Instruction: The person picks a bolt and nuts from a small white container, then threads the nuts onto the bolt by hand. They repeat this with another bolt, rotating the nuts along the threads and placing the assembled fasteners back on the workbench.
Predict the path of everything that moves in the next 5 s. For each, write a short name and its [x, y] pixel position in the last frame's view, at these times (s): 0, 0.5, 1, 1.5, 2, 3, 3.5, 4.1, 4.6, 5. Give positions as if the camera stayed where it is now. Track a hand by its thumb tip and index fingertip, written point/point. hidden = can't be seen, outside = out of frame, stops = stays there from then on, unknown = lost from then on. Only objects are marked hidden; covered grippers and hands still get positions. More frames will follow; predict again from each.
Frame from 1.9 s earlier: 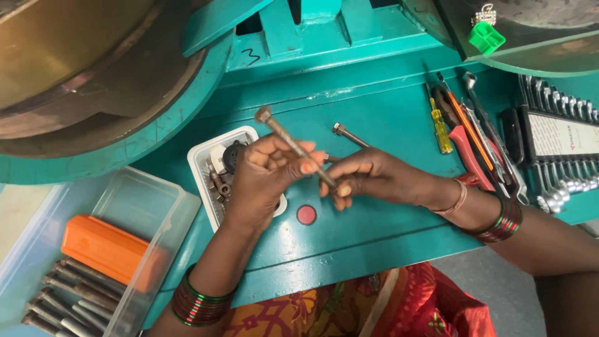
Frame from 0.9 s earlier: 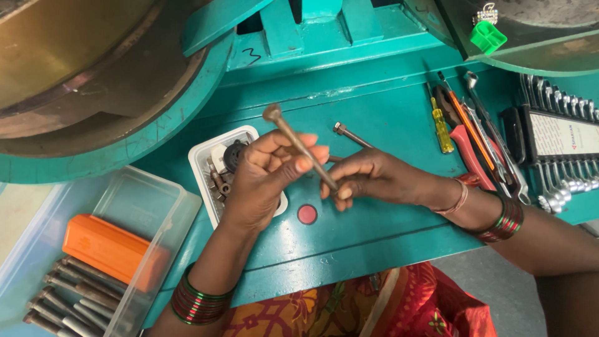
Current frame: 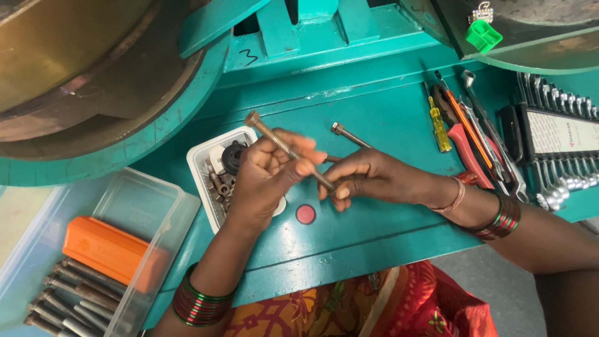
long rusty hex bolt: [290, 152] [287, 154] [292, 153] [295, 150] [292, 152] [291, 153] [288, 158] [283, 151] [231, 136] [247, 135]
small steel hex nut: [334, 189] [333, 189] [334, 191] [335, 190] [335, 190] [333, 191] [332, 192] [332, 179] [324, 175] [287, 204]
left hand: [310, 162]/[309, 140] [308, 161]/[293, 130] [305, 159]/[289, 144] [301, 153]/[289, 135] [304, 159]/[290, 139] [304, 160]/[289, 143] [301, 164]/[289, 146] [299, 159]/[286, 142] [257, 141]/[235, 130] [273, 139]/[243, 141]
right hand: [337, 195]/[323, 196] [337, 195]/[322, 196] [337, 197]/[323, 197] [338, 194]/[324, 196] [337, 195]/[324, 196] [338, 197]/[324, 199] [336, 198]/[323, 200] [336, 186]/[321, 184] [324, 188]/[313, 175] [294, 217]/[281, 203]

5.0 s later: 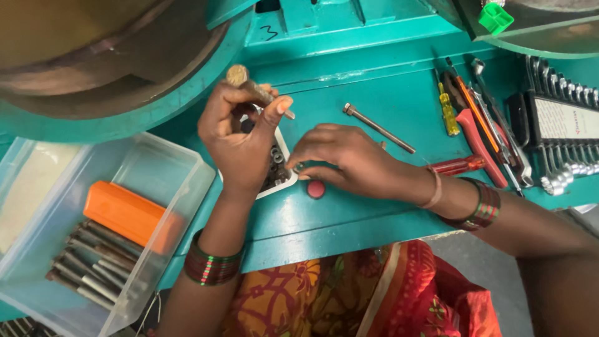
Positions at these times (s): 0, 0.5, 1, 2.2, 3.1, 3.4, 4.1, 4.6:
long rusty hex bolt: [264, 95] [264, 97] [150, 157] [97, 249] hidden hidden hidden hidden
long steel hex bolt: [380, 129] [380, 129] [380, 129] [380, 129] [380, 129] [380, 129] [356, 131] hidden
steel hex nut: [351, 110] [351, 110] [351, 110] [351, 110] [351, 110] [351, 110] [342, 121] hidden
left hand: [288, 100]/[260, 102] [287, 109]/[265, 106] [190, 174]/[169, 175] [54, 266]/[55, 261] [79, 262]/[59, 244] [82, 256]/[56, 239] [263, 211]/[256, 199] [354, 139]/[350, 125]
right hand: [303, 182]/[291, 167] [303, 138]/[295, 125] [193, 192]/[170, 164] [118, 260]/[130, 247] [105, 247]/[98, 240] [203, 196]/[192, 187] [352, 143]/[346, 123] [353, 135]/[347, 116]

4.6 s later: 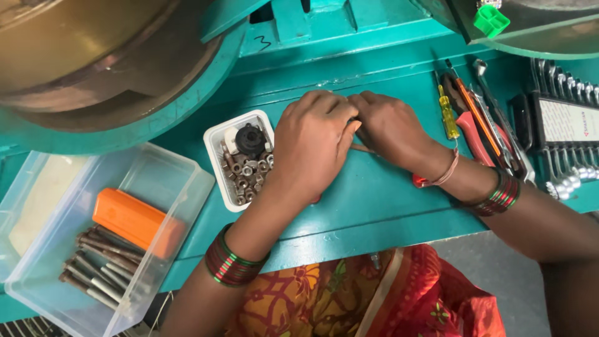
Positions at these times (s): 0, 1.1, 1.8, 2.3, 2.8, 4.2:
long steel hex bolt: hidden [328, 108] [327, 113] [315, 119] [326, 116] [329, 117]
steel hex nut: hidden hidden [299, 86] hidden hidden [313, 101]
left hand: [357, 127]/[353, 113] [300, 90]/[288, 72] [300, 94]/[293, 63] [289, 86]/[295, 60] [298, 93]/[307, 65] [299, 92]/[323, 87]
right hand: [357, 125]/[351, 106] [344, 132]/[341, 113] [352, 136]/[339, 146] [343, 140]/[334, 151] [344, 137]/[335, 143] [345, 137]/[334, 145]

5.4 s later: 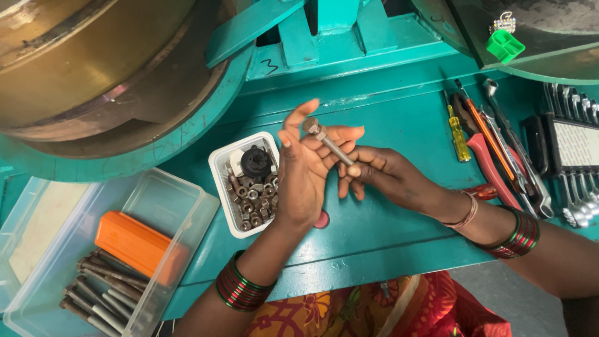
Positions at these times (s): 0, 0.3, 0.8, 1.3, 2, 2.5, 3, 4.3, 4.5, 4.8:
steel hex nut: [319, 133] [321, 133] [325, 130] [321, 128] [325, 134] [327, 133] [329, 123] [321, 125] stops
left hand: [282, 137]/[315, 107] [296, 133]/[329, 120] [308, 133]/[337, 114] [331, 133]/[314, 120] [307, 125]/[312, 115] [305, 124]/[311, 115] [301, 127]/[311, 115] [321, 130]/[313, 115] [303, 128]/[311, 114] [324, 131]/[315, 117]

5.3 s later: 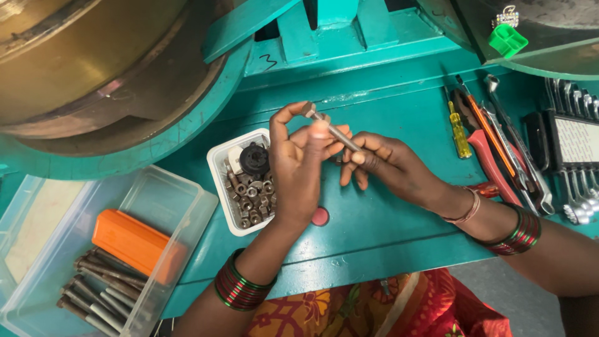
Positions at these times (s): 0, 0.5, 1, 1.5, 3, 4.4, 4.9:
long steel hex bolt: [340, 135] [340, 134] [339, 133] [346, 137] [351, 143] [354, 143] [356, 144]
steel hex nut: [324, 121] [325, 122] [325, 121] [328, 126] [339, 135] [344, 136] [345, 137]
left hand: [318, 126]/[307, 107] [302, 127]/[306, 107] [301, 126]/[308, 105] [325, 119]/[323, 96] [334, 126]/[330, 113] stops
right hand: [356, 155]/[344, 161] [355, 155]/[346, 163] [357, 155]/[348, 164] [357, 155]/[345, 154] [358, 164]/[350, 166] [360, 157]/[351, 157] [363, 157]/[358, 147]

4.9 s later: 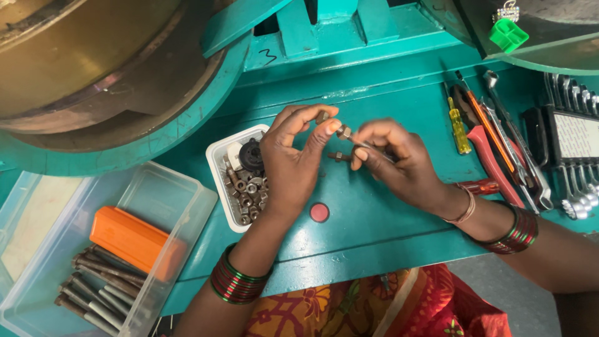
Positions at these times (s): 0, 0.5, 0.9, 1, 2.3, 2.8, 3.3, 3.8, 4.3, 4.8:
steel hex nut: [344, 133] [343, 133] [345, 134] [344, 133] [347, 137] [344, 135] [346, 140] [348, 144] stops
left hand: [337, 124]/[333, 110] [336, 122]/[332, 109] [337, 124]/[332, 110] [336, 122]/[331, 110] [336, 124]/[331, 113] [334, 123]/[329, 115] [340, 126]/[335, 119] [346, 130]/[340, 125] [345, 131]/[337, 124] [340, 129]/[335, 122]
right hand: [362, 154]/[357, 143] [360, 155]/[357, 120] [361, 155]/[358, 133] [360, 155]/[356, 126] [360, 156]/[359, 122] [376, 141]/[355, 131] [368, 139]/[346, 131] [359, 146]/[335, 144] [353, 154]/[351, 138] [367, 146]/[348, 132]

